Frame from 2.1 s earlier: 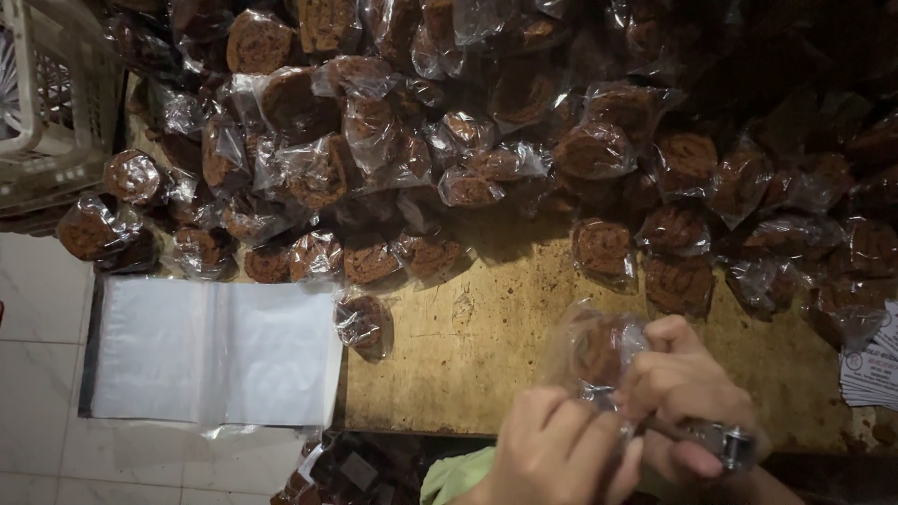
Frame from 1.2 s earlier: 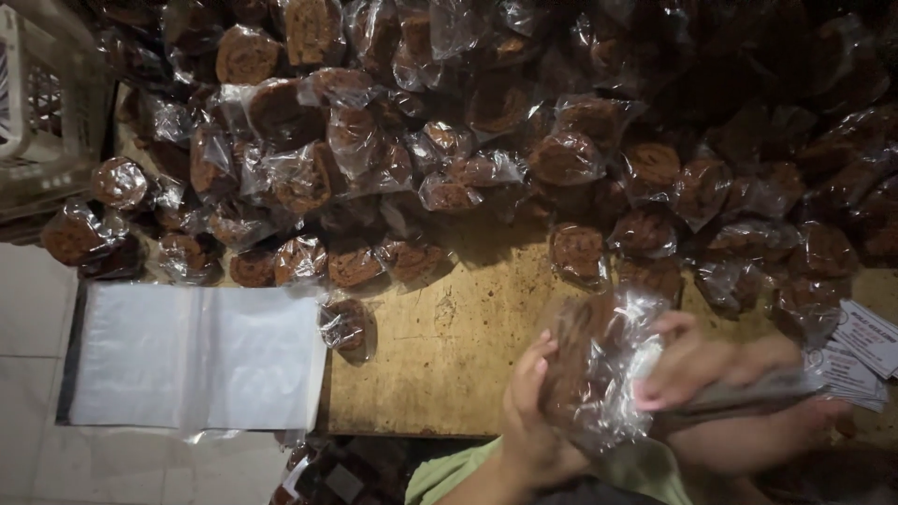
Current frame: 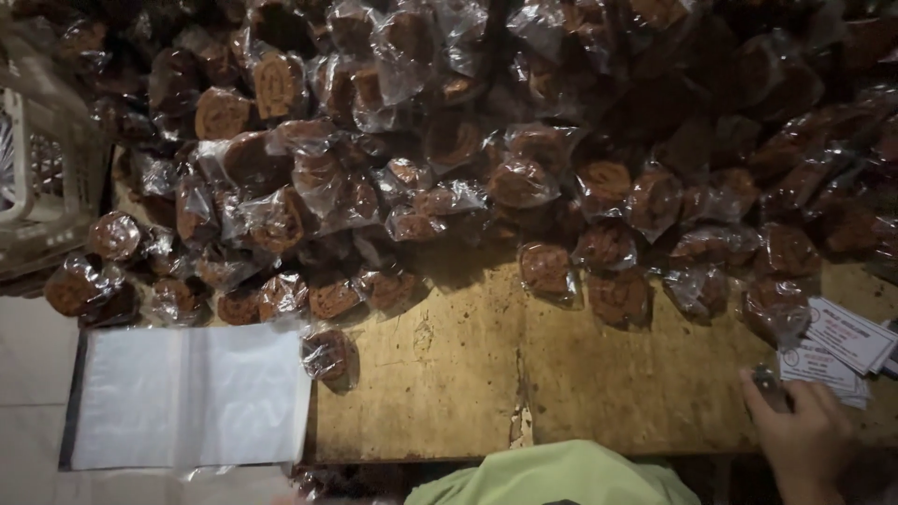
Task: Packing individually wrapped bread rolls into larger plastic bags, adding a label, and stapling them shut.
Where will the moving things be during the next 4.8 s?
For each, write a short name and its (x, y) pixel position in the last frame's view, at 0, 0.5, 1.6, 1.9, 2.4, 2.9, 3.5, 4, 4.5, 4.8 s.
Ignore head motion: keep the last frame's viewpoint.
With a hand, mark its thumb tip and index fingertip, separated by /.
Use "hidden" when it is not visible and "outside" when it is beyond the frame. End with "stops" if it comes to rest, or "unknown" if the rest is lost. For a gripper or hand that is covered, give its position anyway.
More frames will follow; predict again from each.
large clear plastic bag: hidden hidden hidden hidden hidden hidden (474, 396) (498, 363) (474, 325) (452, 323)
wrapped bread roll: hidden hidden (772, 163) (717, 170) (714, 195) (738, 171) (585, 368) (551, 385) (509, 351) hidden
right hand: (747, 374)/(779, 398) (710, 309)/(720, 302) (758, 172)/(836, 130) (707, 192)/(692, 173) (702, 208)/(730, 184) (679, 200)/(730, 144) (575, 405)/(568, 362) (547, 372)/(529, 374) (504, 360)/(510, 339) (490, 387)/(483, 370)

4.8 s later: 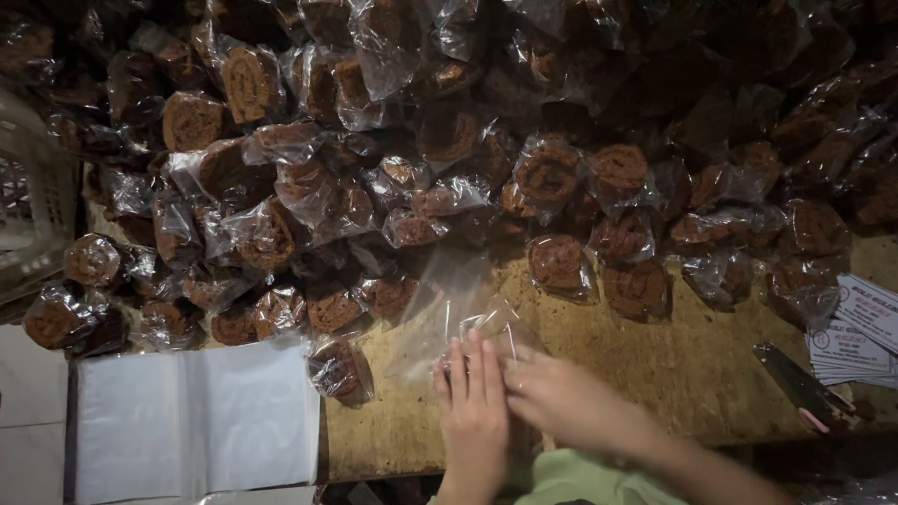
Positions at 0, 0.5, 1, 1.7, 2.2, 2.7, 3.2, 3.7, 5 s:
large clear plastic bag: (463, 325) (453, 327) (451, 328) (453, 335) (440, 328) (434, 330) (454, 340) (457, 315) (478, 317)
wrapped bread roll: (558, 264) (560, 324) hidden hidden hidden hidden hidden hidden hidden
wrapped bread roll: (717, 278) (717, 278) (702, 283) (587, 417) (514, 325) (506, 332) (475, 340) (482, 303) (477, 295)
left hand: (518, 386)/(488, 343) (497, 407)/(489, 344) (521, 398)/(492, 342) (511, 382)/(489, 333) (508, 359)/(492, 317) (496, 307)/(487, 300) (535, 349)/(542, 356) (492, 324)/(480, 283) (514, 324)/(496, 276)
right hand: (508, 391)/(499, 374) (548, 348)/(566, 306) (686, 292)/(732, 288) (587, 454)/(566, 420) (503, 339)/(503, 303) (492, 340)/(500, 312) (511, 337)/(504, 313) (490, 334)/(503, 292) (579, 281)/(582, 265)

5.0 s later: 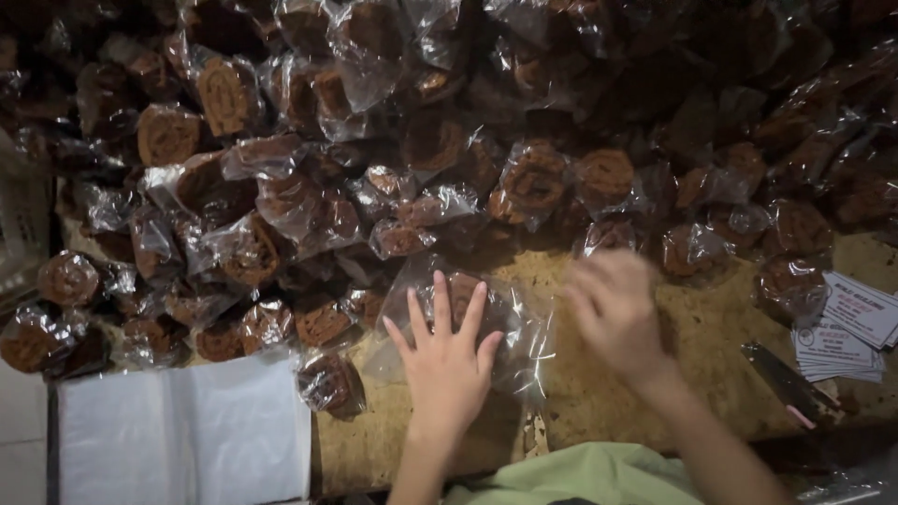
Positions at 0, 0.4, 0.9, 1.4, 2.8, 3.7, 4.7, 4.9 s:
large clear plastic bag: (463, 325) (455, 328) (448, 331) (441, 331) (442, 330) (447, 330) (453, 340) (458, 338)
wrapped bread roll: (463, 295) (463, 295) (463, 295) (463, 295) (463, 295) (463, 295) (474, 318) (475, 315)
wrapped bread roll: (610, 240) (606, 255) (635, 248) (590, 316) (534, 359) (520, 351) (511, 376) (515, 367)
left hand: (499, 331)/(480, 284) (574, 368)/(519, 302) (505, 392)/(552, 353) (511, 352)/(524, 348) (493, 384)/(518, 324) (534, 379)/(547, 343) (544, 416)/(561, 366) (546, 425)/(570, 370)
right hand: (563, 286)/(565, 270) (603, 270)/(604, 237) (626, 283)/(656, 232) (569, 337)/(584, 302) (548, 372)/(520, 346) (555, 371)/(558, 362) (528, 372)/(520, 342) (538, 372)/(538, 332)

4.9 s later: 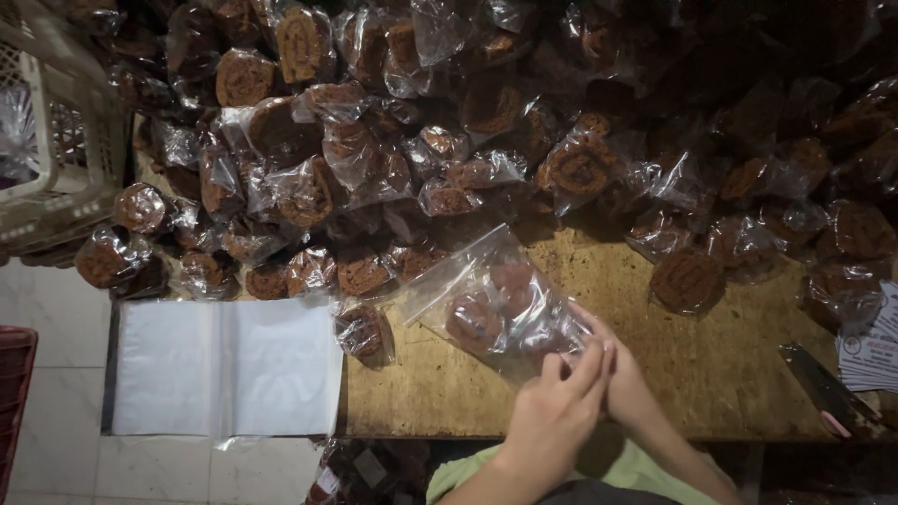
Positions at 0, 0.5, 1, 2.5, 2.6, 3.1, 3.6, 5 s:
large clear plastic bag: (494, 306) (555, 327) (567, 323) (581, 321) (584, 320) (598, 318) (579, 314) (578, 313)
wrapped bread roll: (474, 321) (494, 280) hidden hidden hidden hidden (484, 279) (484, 279)
wrapped bread roll: (514, 286) (539, 250) hidden hidden (523, 231) stops
wrapped bread roll: (547, 341) (536, 315) (559, 301) (548, 300) (547, 297) (538, 291) (529, 284) (529, 284)
wrapped bread roll: (688, 282) (688, 282) (688, 282) (688, 282) (688, 282) (688, 282) (705, 296) (708, 412)
left hand: (574, 398)/(606, 346) outside/(726, 465) (567, 293)/(537, 239) (543, 296)/(561, 263) (546, 296)/(562, 263) (554, 294)/(564, 254) (713, 446)/(714, 432) (659, 387)/(670, 363)
right hand: (571, 348)/(573, 311) (537, 314)/(546, 282) (551, 332)/(558, 294) (543, 338)/(555, 336) (538, 332)/(547, 330) (674, 412)/(641, 406) (680, 318)/(698, 272) (723, 419)/(683, 400)

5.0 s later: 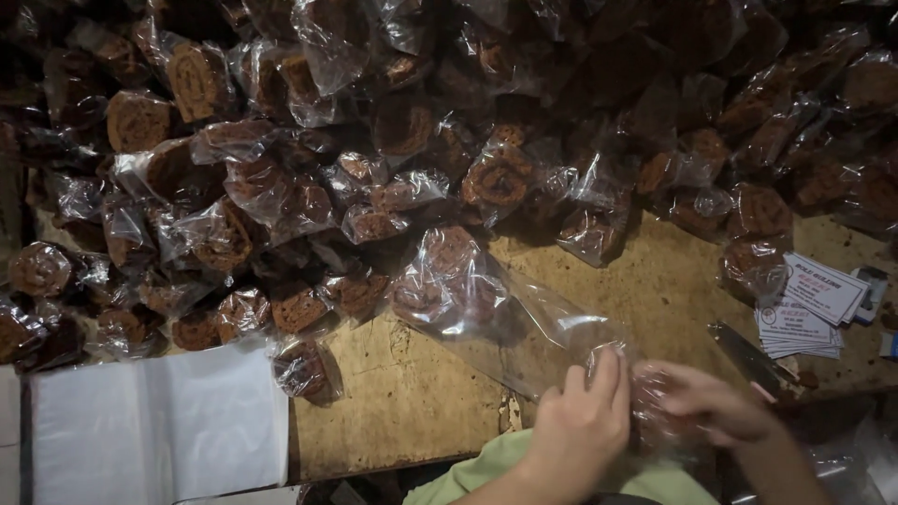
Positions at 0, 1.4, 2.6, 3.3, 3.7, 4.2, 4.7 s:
large clear plastic bag: (522, 320) (513, 309) (505, 299) (514, 314) (514, 309) (503, 322) (498, 314)
wrapped bread roll: (652, 400) (529, 279) (506, 285) stops
wrapped bread roll: (755, 268) (755, 268) hidden (675, 365) (574, 338) (518, 354) (523, 345)
left hand: (604, 384)/(612, 358) (587, 382)/(548, 298) (610, 380)/(604, 382) (611, 348)/(612, 326) (651, 389)/(676, 358) (625, 424)/(610, 420) (581, 406)/(524, 329)
right hand: (669, 404)/(634, 389) (567, 310)/(560, 296) (563, 231)/(598, 219) (679, 339)/(645, 332) (607, 332)/(604, 298) (546, 362)/(548, 338) (541, 343)/(531, 329)

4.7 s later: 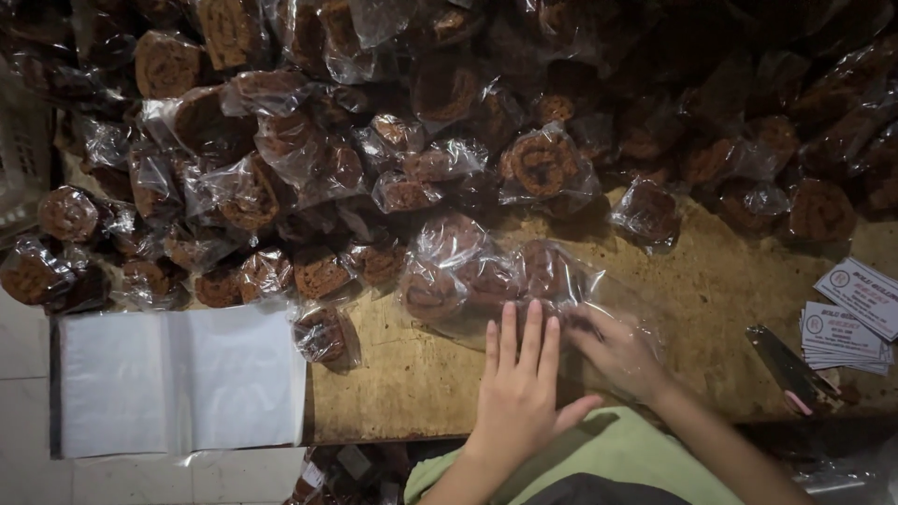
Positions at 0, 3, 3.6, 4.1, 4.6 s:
white printed label: hidden (841, 350) (557, 296) (547, 298) (520, 287)
wrapped bread roll: (550, 334) hidden (513, 340) stops
left hand: (606, 402)/(554, 318) (536, 330)/(484, 283) (449, 318)/(435, 279) stops
right hand: (567, 333)/(556, 318) (853, 385)/(858, 371) (585, 311)/(590, 314) (572, 315)/(570, 308) (537, 300)/(530, 290)

